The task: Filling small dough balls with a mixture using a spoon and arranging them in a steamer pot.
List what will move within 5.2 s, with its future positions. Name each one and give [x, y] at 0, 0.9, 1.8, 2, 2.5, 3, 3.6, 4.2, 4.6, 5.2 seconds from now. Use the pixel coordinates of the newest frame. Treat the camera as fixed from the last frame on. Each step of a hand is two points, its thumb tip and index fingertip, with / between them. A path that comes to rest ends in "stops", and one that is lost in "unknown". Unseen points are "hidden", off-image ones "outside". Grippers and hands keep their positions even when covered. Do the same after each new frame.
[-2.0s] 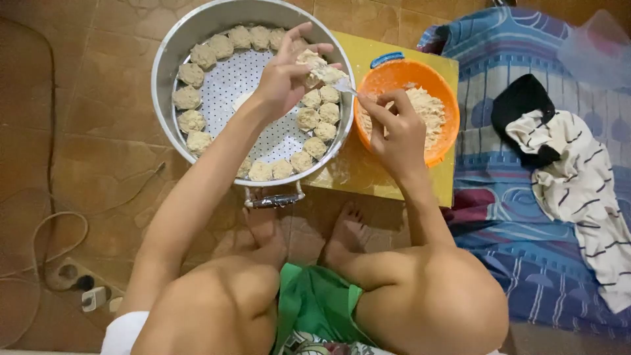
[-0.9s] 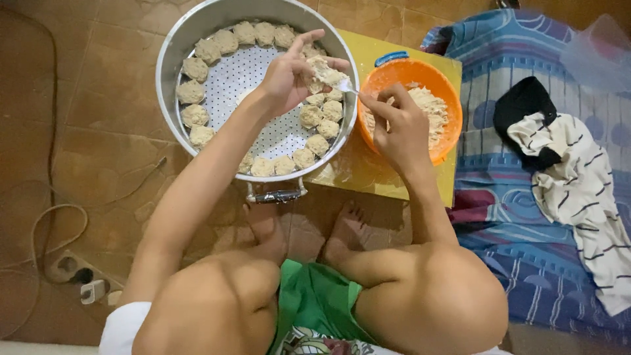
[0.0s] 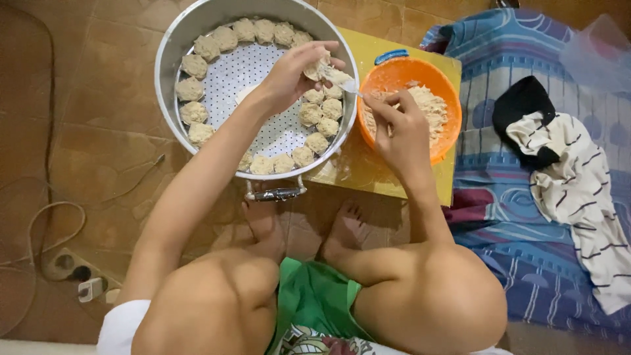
metal fork: [352, 89] [349, 88] [362, 79] [353, 87] [413, 129] [403, 127] [402, 113] [346, 81] [356, 82] [345, 86]
left hand: [321, 52]/[339, 46] [319, 57]/[338, 70] [305, 31]/[330, 62] [308, 31]/[332, 66] [309, 54]/[323, 46] [312, 69]/[319, 45] [310, 54]/[328, 42] [318, 54]/[340, 42] [320, 60]/[335, 41] [314, 55]/[331, 30]
right hand: [377, 116]/[364, 99] [380, 110]/[360, 94] [389, 107]/[375, 89] [386, 109]/[368, 95] [429, 139]/[422, 135] [420, 135]/[409, 133] [425, 123]/[416, 118] [371, 107]/[353, 89] [387, 102]/[371, 91] [375, 110]/[358, 93]

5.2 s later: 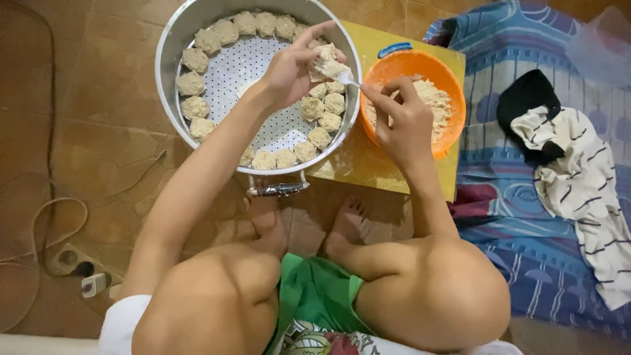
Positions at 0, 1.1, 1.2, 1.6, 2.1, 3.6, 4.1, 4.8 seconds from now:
metal fork: [349, 80] [344, 78] [350, 77] [355, 79] [366, 73] [350, 77] [352, 68] [348, 74]
filled dough ball: [323, 63] [312, 70] [312, 71] [314, 74] [318, 71] [320, 46] [316, 39] [319, 51]
left hand: [317, 48]/[335, 22] [302, 21]/[340, 66] [303, 20]/[341, 69] [307, 24]/[344, 75] [310, 27]/[335, 62] [314, 46]/[321, 10] [311, 37]/outside [315, 32]/[329, 25]
right hand: [380, 105]/[362, 88] [376, 100]/[357, 86] [381, 101]/[364, 88] [386, 100]/[369, 88] [397, 100]/[381, 85] [378, 107]/[361, 88] [378, 104]/[363, 78] [380, 101]/[361, 81]

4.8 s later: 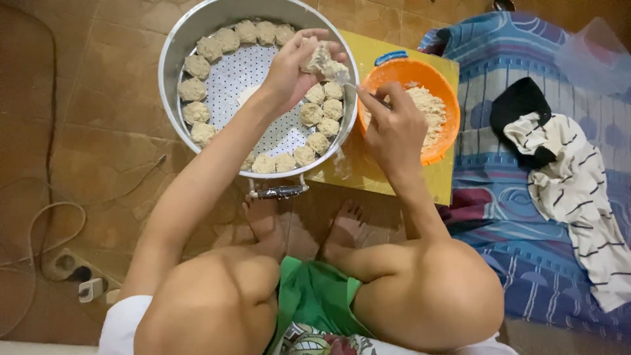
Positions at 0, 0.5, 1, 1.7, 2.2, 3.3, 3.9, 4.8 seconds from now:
metal fork: [346, 81] [339, 76] [346, 79] [402, 119] [396, 122] [388, 77] [349, 77] [403, 53]
filled dough ball: [317, 58] [312, 52] [308, 48] [304, 52] [312, 58] [313, 59] [323, 54] [323, 62]
left hand: [314, 40]/[327, 34] [301, 33]/[321, 22] [293, 22]/[318, 22] [319, 57]/[317, 39] [314, 54]/[322, 37] [305, 34]/[331, 37] [323, 51]/[335, 34] [322, 55]/[329, 20]
right hand: [377, 107]/[359, 87] [365, 109]/[349, 88] [371, 106]/[353, 87] [416, 133]/[411, 125] [416, 128]/[405, 128] [408, 95]/[399, 85] [376, 108]/[359, 86] [444, 81]/[421, 57]

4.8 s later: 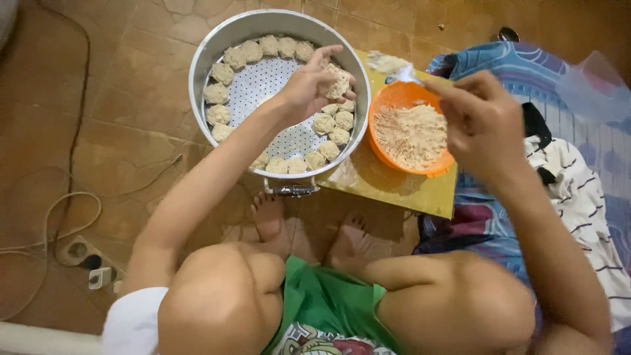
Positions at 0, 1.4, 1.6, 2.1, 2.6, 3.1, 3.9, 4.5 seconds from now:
metal fork: [410, 76] [376, 82] [363, 84] [356, 83] [352, 70] [344, 77] [350, 79] [356, 84]
filled dough ball: [335, 82] [320, 76] [317, 77] [315, 74] [311, 70] [310, 78] [308, 82] [311, 87]
left hand: [335, 75]/[342, 45] [318, 73]/[319, 20] [315, 65]/[319, 21] [313, 67]/[328, 46] [308, 61]/[329, 42] [305, 70]/[325, 48] [298, 60]/[320, 65] [306, 71]/[323, 70]
right hand: [446, 102]/[427, 80] [414, 102]/[392, 88] [405, 109]/[380, 95] [404, 101]/[373, 89] [391, 87]/[366, 76] [385, 93]/[358, 83] [391, 94]/[366, 83] [397, 92]/[369, 83]

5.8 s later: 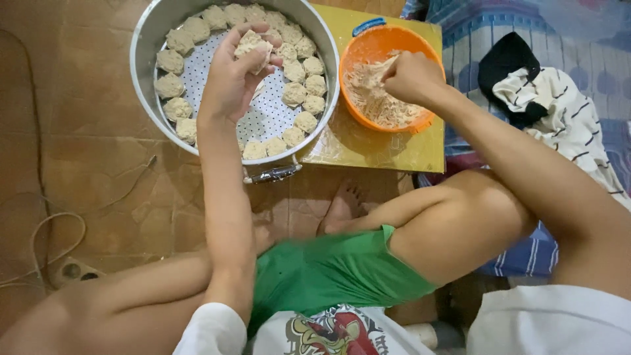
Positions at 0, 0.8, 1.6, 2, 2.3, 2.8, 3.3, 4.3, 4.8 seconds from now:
metal fork: [381, 79] [391, 72] [300, 55] [310, 47] [318, 23] [303, 37] [310, 42] [295, 51] [293, 47]
filled dough ball: [253, 50] [247, 53] [266, 62] [267, 61] [264, 58] [262, 53] [255, 51] [248, 42] [250, 44]
left hand: [264, 52]/[264, 27] [227, 29]/[256, 18] [256, 48]/[280, 36] [261, 49]/[281, 38] [257, 45]/[275, 33] [253, 42]/[265, 24] [246, 39]/[260, 27] [242, 42]/[241, 3] [230, 29]/[244, 11]
right hand: [398, 84]/[390, 85] [403, 77]/[393, 75] [347, 63]/[315, 59] [355, 51]/[329, 46] [358, 35]/[336, 27] [344, 48]/[318, 42] [353, 52]/[326, 44] [344, 58]/[310, 51] [338, 54]/[308, 46]

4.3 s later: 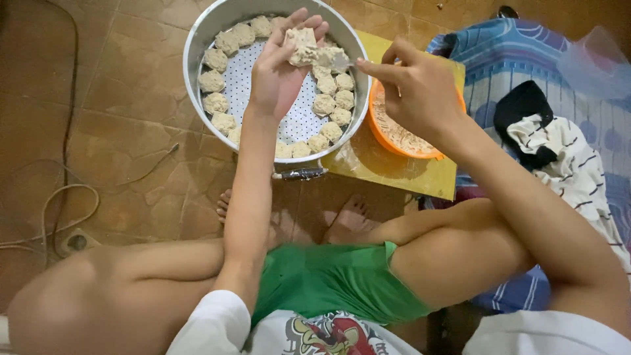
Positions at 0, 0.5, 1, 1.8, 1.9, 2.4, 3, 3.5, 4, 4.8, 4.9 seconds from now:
metal fork: [345, 62] [345, 58] [331, 62] [333, 64] [331, 57] [331, 64] [337, 56] [342, 49] [343, 60] stops
left hand: [295, 46]/[301, 11] [286, 33]/[302, 19] [281, 34]/[289, 12] [282, 36]/[289, 11] [279, 34]/[288, 10] [281, 32]/[288, 8] [280, 33]/[286, 3] [279, 32]/[287, 6] [283, 37]/[291, 13] stops
right hand: [390, 75]/[360, 64] [385, 71]/[360, 59] [364, 85]/[344, 65] [373, 85]/[350, 68] [366, 83]/[348, 63] [369, 85]/[348, 72] [373, 81]/[351, 63] [387, 65]/[356, 56] [384, 71]/[357, 62] [377, 80]/[352, 68] [381, 74]/[354, 64]

